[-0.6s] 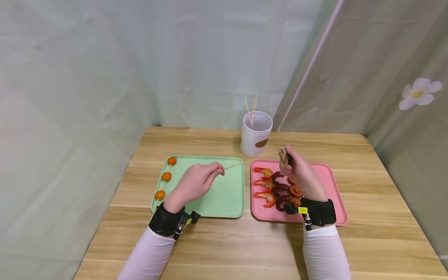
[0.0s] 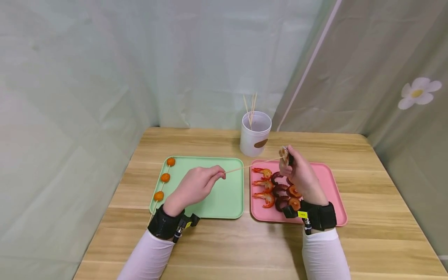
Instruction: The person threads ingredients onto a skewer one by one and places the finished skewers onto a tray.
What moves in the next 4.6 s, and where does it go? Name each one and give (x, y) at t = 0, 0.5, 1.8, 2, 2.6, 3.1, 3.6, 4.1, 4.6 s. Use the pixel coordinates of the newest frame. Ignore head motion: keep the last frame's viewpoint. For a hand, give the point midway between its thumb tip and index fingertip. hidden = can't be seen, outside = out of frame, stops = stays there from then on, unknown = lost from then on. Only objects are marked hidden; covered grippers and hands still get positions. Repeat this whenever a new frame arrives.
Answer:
silver-skinned fish chunk: (286, 156) (284, 158) (267, 157) (256, 161) (244, 166) (237, 169) (235, 171) (232, 174) (231, 177)
right hand: (279, 153) (277, 155) (259, 157) (246, 160) (233, 167) (225, 170) (223, 172) (222, 177) (221, 179)

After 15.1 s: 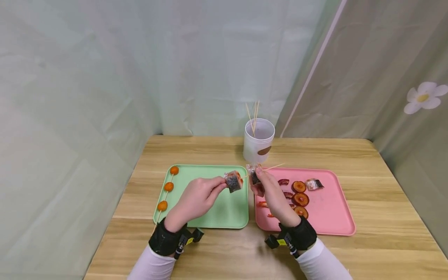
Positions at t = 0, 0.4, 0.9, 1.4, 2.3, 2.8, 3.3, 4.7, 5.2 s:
thin bamboo skewer: (247, 176) (246, 176) (245, 176) (244, 176) (238, 172) (238, 172) (236, 171) (238, 172) (246, 179)
silver-skinned fish chunk: (234, 181) (232, 181) (231, 181) (230, 181) (225, 177) (225, 176) (224, 176) (225, 177) (232, 184)
silver-skinned fish chunk: (254, 173) (255, 174) (254, 174) (254, 175) (247, 168) (247, 169) (246, 168) (247, 170) (255, 177)
silver-skinned fish chunk: (315, 184) (315, 184) (315, 184) (315, 184) (315, 184) (313, 184) (313, 182) (319, 173) (305, 166)
left hand: (219, 190) (217, 190) (216, 190) (215, 189) (211, 184) (210, 184) (209, 183) (211, 184) (218, 190)
right hand: (247, 177) (250, 174) (253, 175) (251, 174) (298, 175) (303, 181) (301, 183) (307, 168) (301, 164)

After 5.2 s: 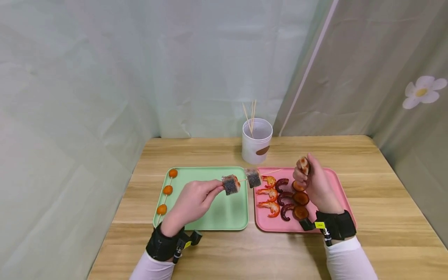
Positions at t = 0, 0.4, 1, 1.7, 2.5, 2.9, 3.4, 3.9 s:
thin bamboo skewer: (244, 180) (246, 182) (246, 182) (245, 182) (245, 183) (237, 178) (199, 185) (180, 197)
silver-skinned fish chunk: (230, 185) (232, 186) (232, 186) (231, 185) (231, 186) (224, 183) (192, 191) (176, 204)
silver-skinned fish chunk: (253, 178) (255, 179) (256, 179) (254, 181) (254, 181) (246, 176) (206, 179) (186, 189)
silver-skinned fish chunk: (302, 166) (290, 171) (287, 171) (278, 175) (273, 177) (266, 172) (220, 171) (195, 178)
left hand: (216, 192) (218, 193) (218, 192) (216, 191) (216, 191) (210, 189) (179, 200) (163, 214)
right hand: (299, 163) (284, 168) (282, 171) (271, 175) (267, 177) (269, 170) (266, 171) (257, 179)

